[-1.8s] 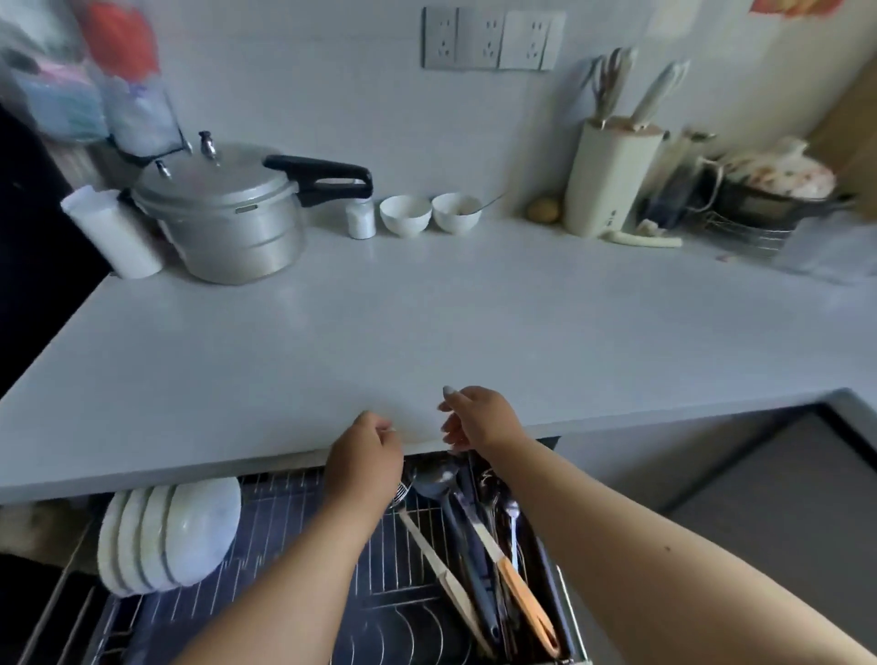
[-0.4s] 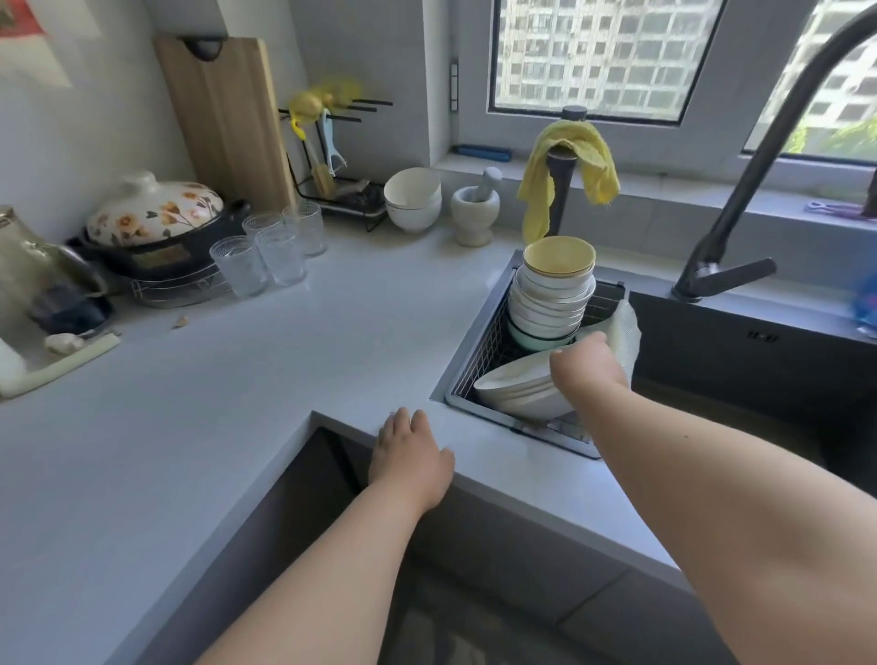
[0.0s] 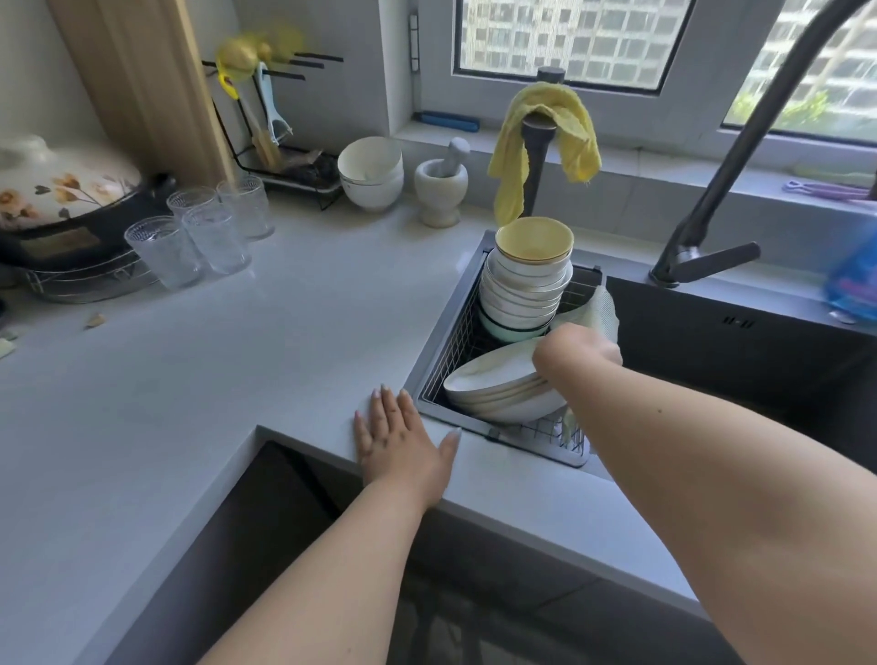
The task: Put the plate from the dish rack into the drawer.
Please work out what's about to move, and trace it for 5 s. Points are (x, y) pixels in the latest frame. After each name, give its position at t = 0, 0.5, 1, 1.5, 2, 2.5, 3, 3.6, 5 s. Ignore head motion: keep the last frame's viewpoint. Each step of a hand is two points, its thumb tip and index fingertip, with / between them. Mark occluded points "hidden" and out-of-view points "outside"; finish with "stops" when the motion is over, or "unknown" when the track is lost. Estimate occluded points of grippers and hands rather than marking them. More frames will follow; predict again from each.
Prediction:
white gold-rimmed plate: (502, 370) (501, 366) (497, 360) (478, 350) (211, 510) outside hidden hidden hidden
left hand: (451, 425)/(396, 385) (452, 422)/(397, 381) (452, 424)/(398, 383) (381, 385)/(399, 400) (94, 629)/(116, 574) unknown
right hand: (561, 365)/(562, 367) (569, 351)/(565, 356) (543, 328)/(550, 324) (554, 349)/(547, 333) (288, 475)/(281, 421) outside unknown

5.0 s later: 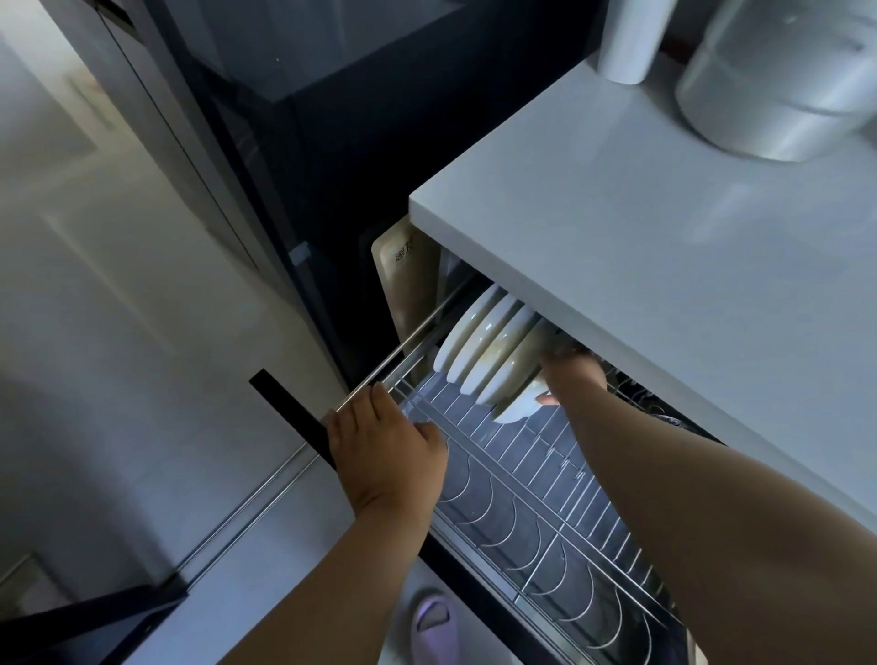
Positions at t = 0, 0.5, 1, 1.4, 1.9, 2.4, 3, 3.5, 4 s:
white gold-rimmed plate: (529, 394) (526, 388) (529, 377) stops
left hand: (415, 433)/(376, 399) (418, 433)/(380, 400) (418, 436)/(383, 404) (421, 432)/(400, 422) (700, 481)/(688, 446) outside unknown
right hand: (543, 358)/(546, 369) (523, 369)/(564, 334) (520, 366)/(550, 369) (578, 404)/(576, 414) (828, 489)/(832, 530) outside unknown

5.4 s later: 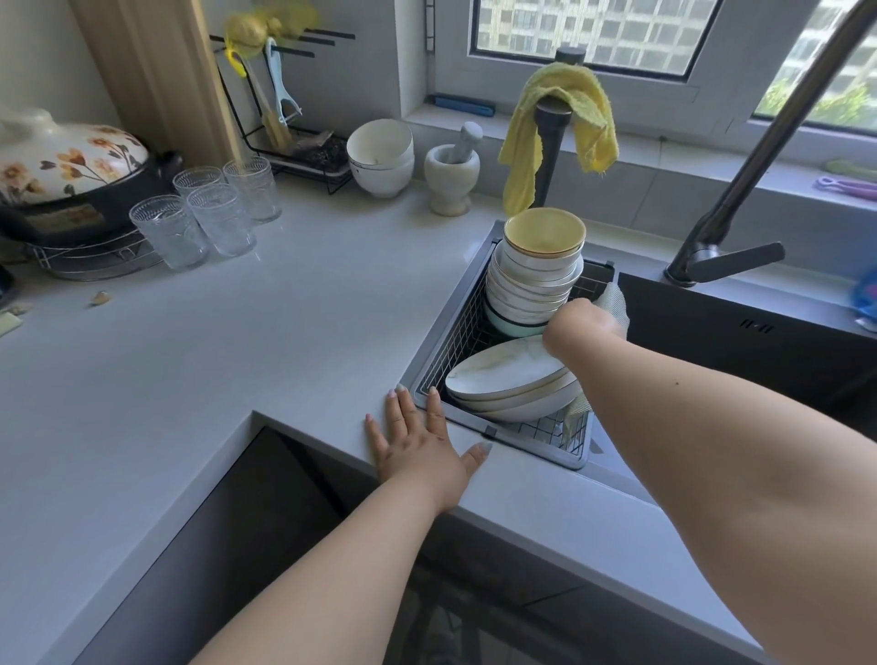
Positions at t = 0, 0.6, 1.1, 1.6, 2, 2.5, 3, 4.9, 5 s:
white gold-rimmed plate: (510, 367) (507, 365) (502, 359) (476, 356) (244, 445) outside hidden hidden hidden
left hand: (482, 437)/(427, 383) (484, 437)/(427, 384) (483, 436)/(426, 383) (374, 398)/(381, 393) (126, 487)/(177, 476) outside unknown
right hand: (575, 344)/(571, 341) (565, 338)/(561, 348) (563, 335)/(559, 332) (561, 353)/(553, 348) (329, 430)/(318, 413) outside unknown

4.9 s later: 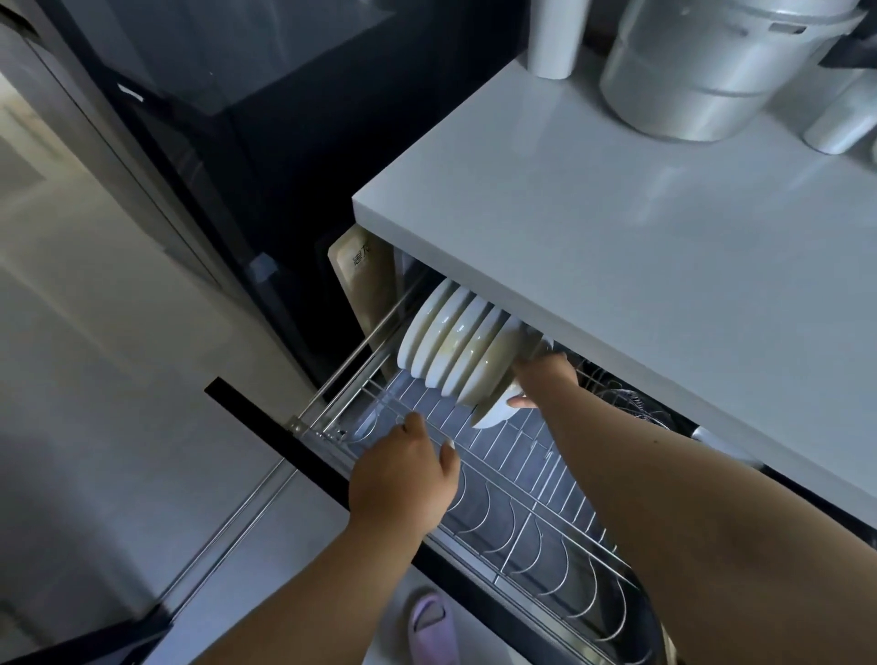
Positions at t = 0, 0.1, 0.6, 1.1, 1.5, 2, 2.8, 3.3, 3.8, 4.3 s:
white gold-rimmed plate: (507, 395) (506, 392) (502, 387) (506, 377) stops
left hand: (447, 430)/(416, 414) (447, 431)/(415, 414) (445, 433)/(417, 417) (442, 431)/(414, 409) (446, 431)/(418, 408) (577, 446)/(559, 435) outside outside unknown
right hand: (500, 373)/(524, 363) (501, 377)/(526, 365) (490, 365)/(517, 335) (519, 361)/(538, 354) (520, 392)/(525, 420) (674, 432)/(661, 448) outside unknown

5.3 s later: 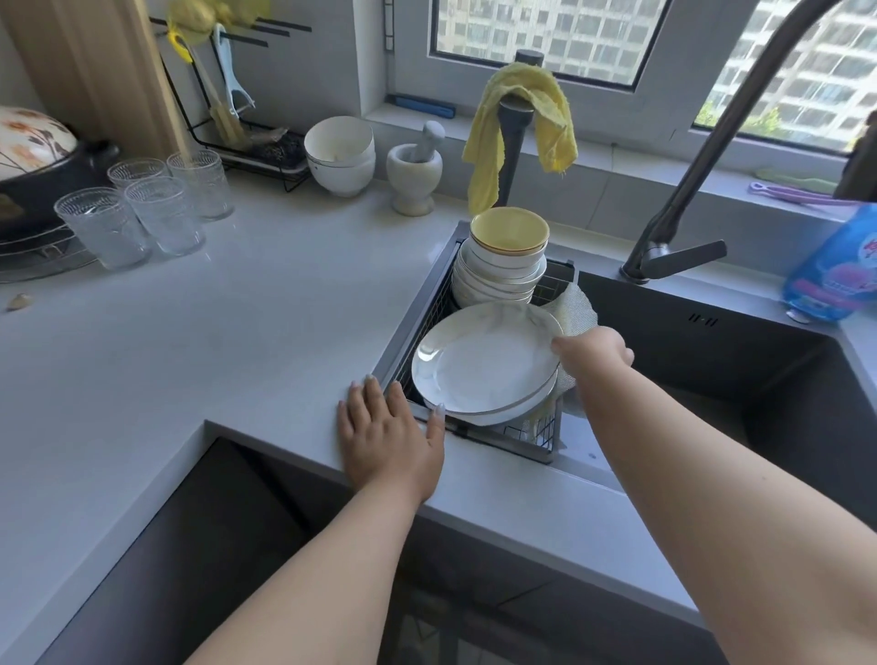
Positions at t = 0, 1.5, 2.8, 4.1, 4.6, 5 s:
white gold-rimmed plate: (488, 358) outside hidden hidden hidden hidden
right hand: (563, 343)/(583, 355) outside unknown

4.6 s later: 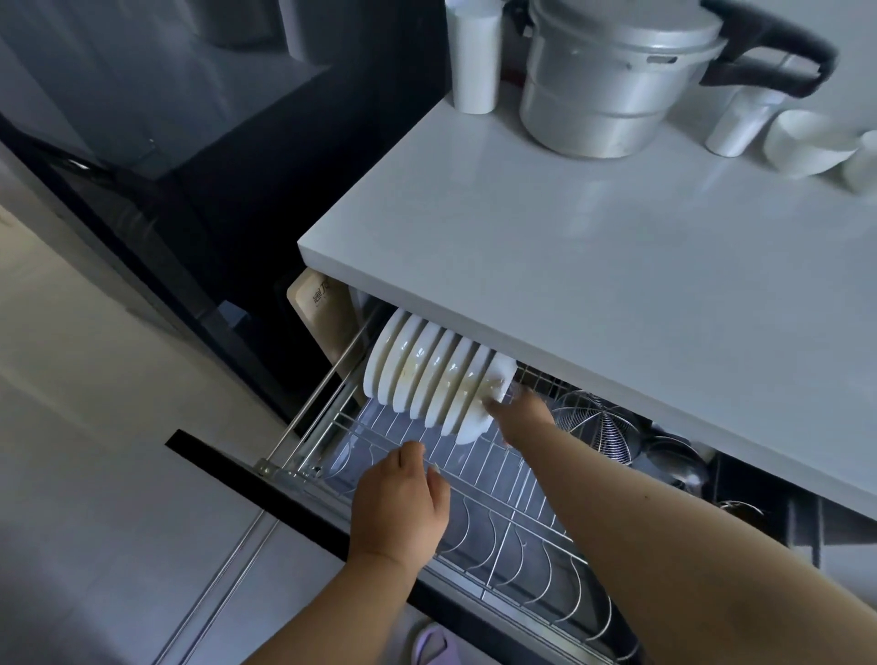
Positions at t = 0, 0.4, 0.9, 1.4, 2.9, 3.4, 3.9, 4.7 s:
left hand: (434, 472)/(425, 471) (458, 458)/(454, 444) (728, 427)/(718, 411) outside outside outside outside outside
right hand: (480, 396)/(510, 388) (554, 434)/(549, 454) (850, 456)/(804, 481) outside unknown

